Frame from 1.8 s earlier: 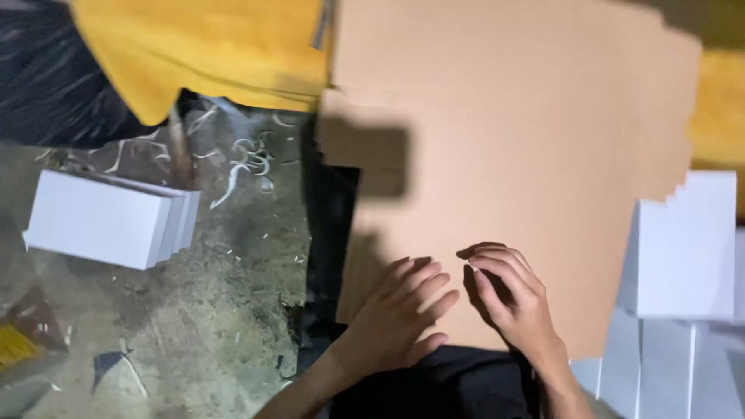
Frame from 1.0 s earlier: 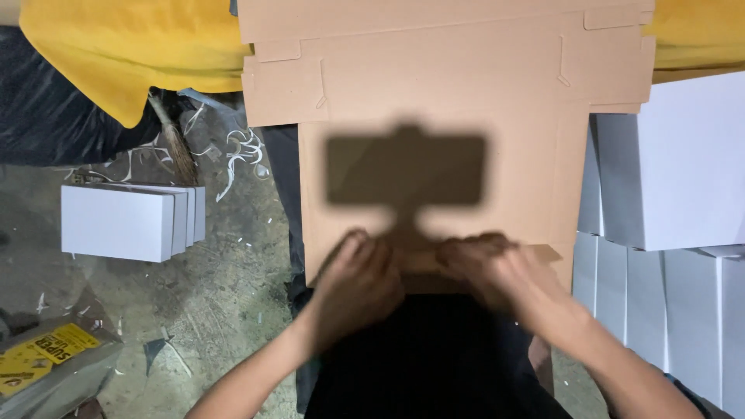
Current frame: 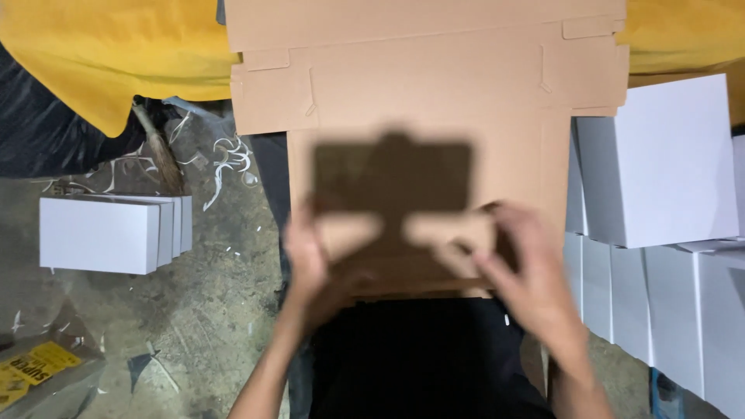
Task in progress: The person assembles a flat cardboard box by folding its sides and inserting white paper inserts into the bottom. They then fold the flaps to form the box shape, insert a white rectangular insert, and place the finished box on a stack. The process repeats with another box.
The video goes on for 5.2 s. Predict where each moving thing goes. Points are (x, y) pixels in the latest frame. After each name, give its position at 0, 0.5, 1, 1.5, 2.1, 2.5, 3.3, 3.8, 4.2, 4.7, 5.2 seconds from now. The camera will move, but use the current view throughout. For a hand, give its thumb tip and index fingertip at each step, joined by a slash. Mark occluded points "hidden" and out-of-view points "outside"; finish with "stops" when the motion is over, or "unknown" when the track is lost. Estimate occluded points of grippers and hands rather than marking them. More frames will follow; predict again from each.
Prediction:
foldable brown and white cardboard box: (428, 116) (424, 113) (438, 108) (428, 124) (430, 128) (440, 146) (449, 131) (429, 124) (423, 125) (423, 128) (425, 121)
left hand: (310, 210)/(308, 196) (326, 241)/(278, 198) (334, 255)/(331, 202) (332, 309)/(320, 277) (314, 315)/(317, 309) (326, 320)/(311, 288) (306, 280)/(307, 275) (364, 279)/(370, 272) (359, 262)/(370, 257) (372, 326)/(363, 257) (350, 266)/(325, 258)
right hand: (477, 253)/(488, 216) (517, 234)/(563, 200) (527, 232)/(580, 203) (546, 292)/(538, 280) (563, 300)/(572, 299) (606, 307)/(621, 280) (631, 242)/(623, 243) (505, 254)/(488, 259) (491, 249)/(471, 242) (491, 314)/(485, 257) (511, 260)/(551, 244)

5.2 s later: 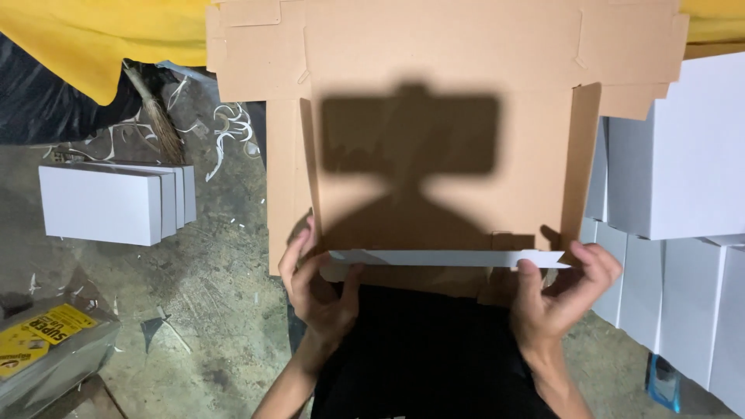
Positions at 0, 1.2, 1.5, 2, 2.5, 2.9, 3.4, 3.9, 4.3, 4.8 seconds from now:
foldable brown and white cardboard box: (442, 102) (441, 106) (440, 107) (439, 109) (436, 104) (441, 103) (434, 113) (430, 83) (434, 77) (432, 65)
left hand: (353, 260)/(327, 254) (368, 245)/(377, 241) (363, 244)/(374, 239) (349, 243)/(365, 234) (341, 253)/(361, 234) (353, 247)/(360, 236) (370, 262)/(358, 254) (248, 164)/(207, 139) (276, 144)/(225, 108) outside
right hand: (528, 262)/(574, 246) (495, 246)/(493, 242) (497, 242)/(495, 245) (495, 243)/(501, 237) (465, 272)/(473, 214) (374, 229)/(360, 222) (496, 214)/(489, 198) (651, 155)/(683, 127) (646, 125)/(662, 113) outside

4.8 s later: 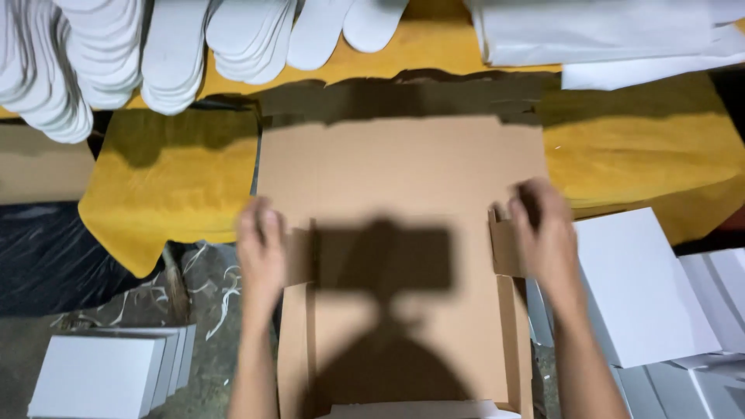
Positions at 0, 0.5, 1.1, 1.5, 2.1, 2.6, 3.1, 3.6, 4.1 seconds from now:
foldable brown and white cardboard box: (402, 244) (402, 247) (408, 250) (398, 250) (393, 236) (389, 233) (433, 257) (445, 268) (449, 267)
left hand: (268, 210)/(258, 199) (283, 214)/(256, 191) (363, 219)/(360, 216) (355, 187)/(356, 184) (289, 106)/(284, 111) (306, 106)/(283, 103) (242, 241)/(244, 235) (299, 222)/(261, 169) (308, 170)/(295, 162)
right hand: (510, 200)/(525, 184) (497, 211)/(548, 191) (535, 191)/(563, 177) (452, 158)/(446, 169) (481, 28)/(513, 45) (388, 98)/(410, 107) (491, 123)/(490, 105) (430, 147)/(427, 126) (432, 152)/(424, 134)

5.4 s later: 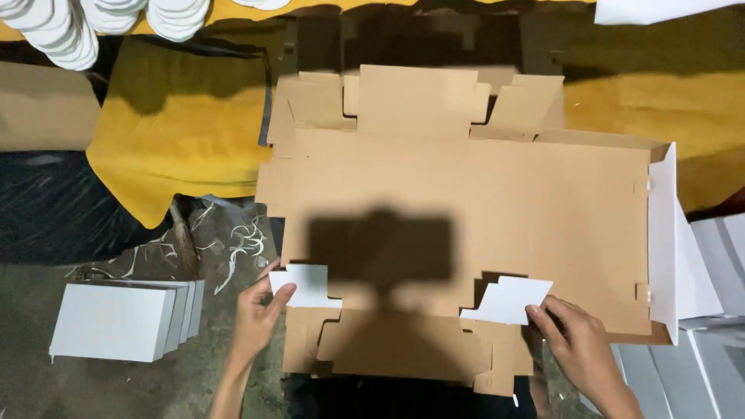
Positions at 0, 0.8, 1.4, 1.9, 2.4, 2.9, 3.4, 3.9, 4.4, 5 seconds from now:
foldable brown and white cardboard box: (466, 223) (468, 217) (467, 204) (465, 203) (469, 192) (461, 191) (459, 194) (467, 195) (477, 196) (453, 197)
left hand: (291, 285)/(280, 307) (378, 321)/(395, 314) (381, 312)/(398, 314) (346, 319)/(339, 304) (359, 344)/(341, 313) (374, 330)/(349, 297) (379, 332)/(351, 296) (398, 309)/(343, 276) (463, 306)/(490, 279) (478, 307)/(502, 257)
right hand: (532, 311)/(538, 326) (453, 328)/(456, 325) (460, 314)/(462, 322) (510, 382)/(492, 376) (481, 334)/(483, 299) (482, 323)/(481, 288) (483, 307)/(485, 292) (489, 297)/(485, 296) (489, 299)/(497, 301) (500, 283)/(505, 279)

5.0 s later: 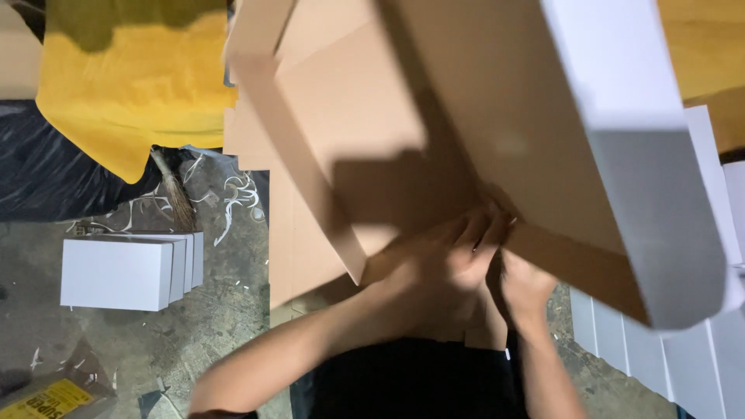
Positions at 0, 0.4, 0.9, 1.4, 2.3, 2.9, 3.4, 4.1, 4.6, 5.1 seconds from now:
foldable brown and white cardboard box: (454, 145) (408, 151) (404, 146) (391, 143) (378, 153) (346, 140) (326, 137) (399, 128) (352, 105) (337, 109)
left hand: (476, 270)/(506, 216) (482, 242)/(506, 187) (468, 203)/(487, 176) (477, 165)/(460, 156) (433, 295)/(425, 293) (423, 274)/(425, 268) (408, 286)/(420, 263) (383, 274)/(410, 261) (377, 237)/(380, 221) (362, 237)/(369, 223)
right hand: (504, 240)/(509, 235) (485, 220)/(504, 199) (502, 210)/(502, 194) (494, 189)/(490, 169) (438, 291)/(454, 281) (451, 286)/(456, 264) (483, 229)/(473, 226) (529, 222)/(497, 209) (439, 227)/(438, 212) (427, 215)/(420, 206)

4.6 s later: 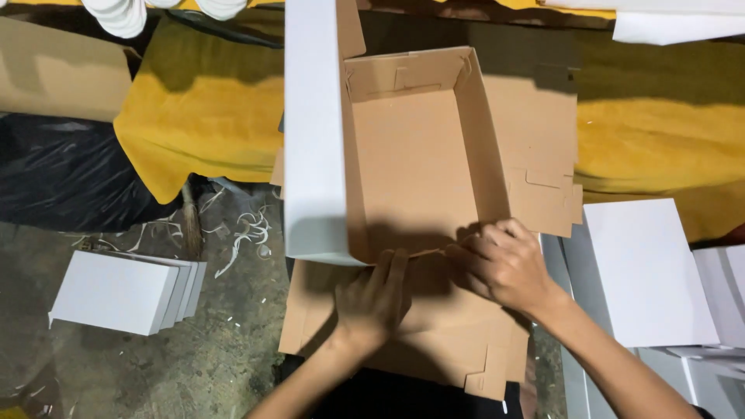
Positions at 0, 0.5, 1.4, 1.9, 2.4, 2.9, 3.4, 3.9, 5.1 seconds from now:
foldable brown and white cardboard box: (390, 157) (377, 159) (390, 165) (396, 159) (397, 159) (400, 176) (409, 175) (410, 178) (354, 181)
left hand: (397, 265)/(401, 253) (385, 263)/(391, 253) (417, 254)/(419, 236) (426, 247)/(420, 236) (397, 303)/(410, 285) (373, 310)/(372, 312) (373, 304)/(363, 285) (379, 306)/(375, 292) (457, 274)/(460, 256)
right hand: (450, 263)/(450, 251) (440, 253)/(435, 244) (439, 257)/(447, 257) (447, 253)/(451, 249) (532, 256)/(531, 251) (485, 294)/(488, 273) (491, 271)/(494, 245) (486, 263)/(496, 243) (465, 275)/(470, 269)

